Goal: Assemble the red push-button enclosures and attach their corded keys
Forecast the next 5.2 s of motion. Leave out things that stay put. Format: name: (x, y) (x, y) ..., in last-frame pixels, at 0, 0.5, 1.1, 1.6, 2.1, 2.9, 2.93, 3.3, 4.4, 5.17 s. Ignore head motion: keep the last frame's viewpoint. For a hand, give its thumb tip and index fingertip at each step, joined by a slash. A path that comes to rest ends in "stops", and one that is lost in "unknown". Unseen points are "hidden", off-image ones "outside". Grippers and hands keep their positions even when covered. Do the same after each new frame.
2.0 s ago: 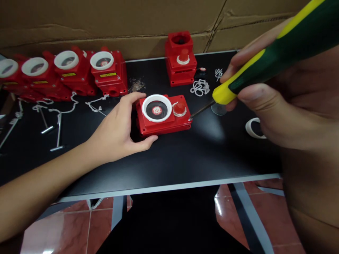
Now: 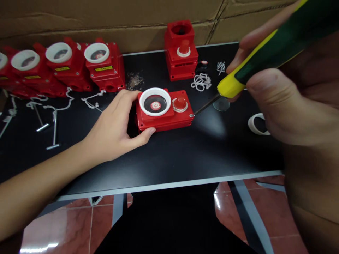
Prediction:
green and yellow screwdriver: (256, 62) (256, 63) (254, 65) (255, 65) (254, 64) (256, 68) (257, 68) (256, 62) (254, 43) (259, 59)
left hand: (151, 129)/(151, 98) (150, 130)/(149, 97) (151, 131)/(151, 98) (153, 132)/(151, 99) (155, 133)/(149, 101) (153, 134)/(149, 101) (153, 134)/(149, 101) (152, 134)/(148, 99) (143, 136)/(143, 104) (145, 136)/(143, 109)
right hand: (243, 73)/(245, 50) (251, 71)/(262, 34) (248, 75)/(248, 48) (251, 79)/(248, 35) unknown

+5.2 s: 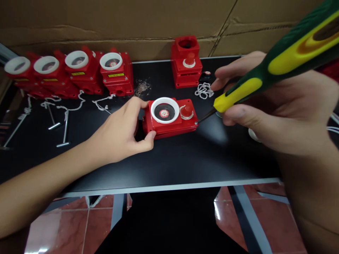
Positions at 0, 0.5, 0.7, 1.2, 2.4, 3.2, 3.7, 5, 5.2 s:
green and yellow screwdriver: (255, 79) (247, 77) (252, 82) (254, 84) (254, 86) (251, 89) (253, 93) (254, 101) (256, 102)
small silver screw: (196, 123) (198, 123) (200, 125) (199, 126) (200, 129) stops
left hand: (149, 138)/(150, 113) (159, 139)/(155, 106) (159, 139)/(156, 106) (157, 137)/(154, 104) (159, 140)/(155, 106) (161, 141)/(155, 106) (161, 138)/(155, 109) (159, 138)/(155, 109) (159, 138)/(155, 109)
right hand: (209, 121)/(220, 74) (215, 112)/(221, 80) (205, 124)/(221, 89) (220, 118)/(231, 88) (209, 125)/(219, 102) (216, 127)/(227, 106) (216, 140)/(229, 80) (205, 132)/(232, 120) (204, 134)/(229, 112)

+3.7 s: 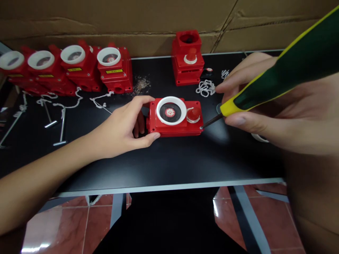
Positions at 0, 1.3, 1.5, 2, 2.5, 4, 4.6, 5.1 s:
green and yellow screwdriver: (261, 89) (260, 99) (263, 100) (257, 89) (265, 98) (260, 96) (261, 92) (262, 91)
right hand: (218, 140)/(234, 75) (207, 131)/(235, 119) (206, 133)/(233, 110) (226, 113)/(239, 80) (209, 124)/(248, 92) (216, 124)/(253, 103) (218, 124)/(238, 105) (210, 127)/(256, 107)

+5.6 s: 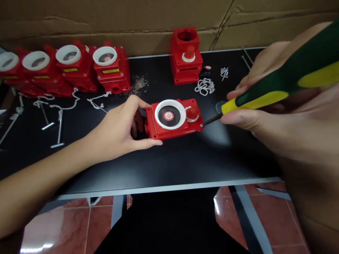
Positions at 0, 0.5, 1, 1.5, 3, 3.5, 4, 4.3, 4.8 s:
red push-button enclosure with white ring: (174, 119) (172, 119) (173, 123) (173, 127) (174, 126) stops
green and yellow screwdriver: (263, 90) (259, 83) (250, 69) (247, 65) (222, 100) (284, 38) (320, 49) (297, 55) (290, 61)
small silver screw: (202, 125) (199, 121) (202, 139) stops
left hand: (164, 144)/(145, 115) (160, 143)/(142, 116) (152, 139)/(156, 105) (154, 143)/(155, 115) (161, 145)/(154, 115) (160, 144)/(154, 114) (161, 143)/(159, 109) stops
right hand: (201, 119)/(259, 100) (200, 110)/(256, 91) unknown

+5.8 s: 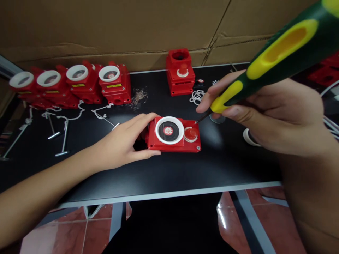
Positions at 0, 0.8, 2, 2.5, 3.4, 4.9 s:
green and yellow screwdriver: (248, 81) (262, 90) (234, 82) (238, 77) (249, 91) (241, 87)
left hand: (159, 153)/(158, 118) (160, 152)/(157, 118) (161, 151)/(160, 120) (161, 152)/(158, 119) (164, 157)/(156, 123) (164, 159)/(155, 124)
right hand: (211, 116)/(205, 100) (223, 121)/(217, 115) (196, 121)/(210, 107) (212, 109)/(208, 89) (203, 131)/(239, 98) (212, 116)/(215, 93)

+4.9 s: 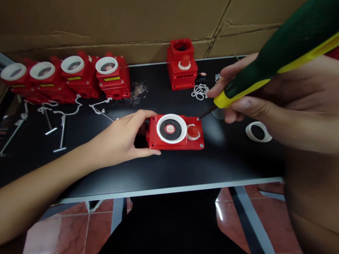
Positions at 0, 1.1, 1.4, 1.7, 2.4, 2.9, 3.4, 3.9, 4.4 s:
green and yellow screwdriver: (251, 77) (252, 79) (247, 79) (256, 81) (256, 81) (255, 84) (252, 85) (250, 88) hidden
right hand: (216, 110)/(221, 84) (222, 118)/(215, 100) (199, 124)/(217, 100) (209, 125)/(219, 84) (211, 116)/(220, 95) (211, 130)/(215, 94) (206, 130)/(221, 83) (208, 126)/(216, 105) unknown

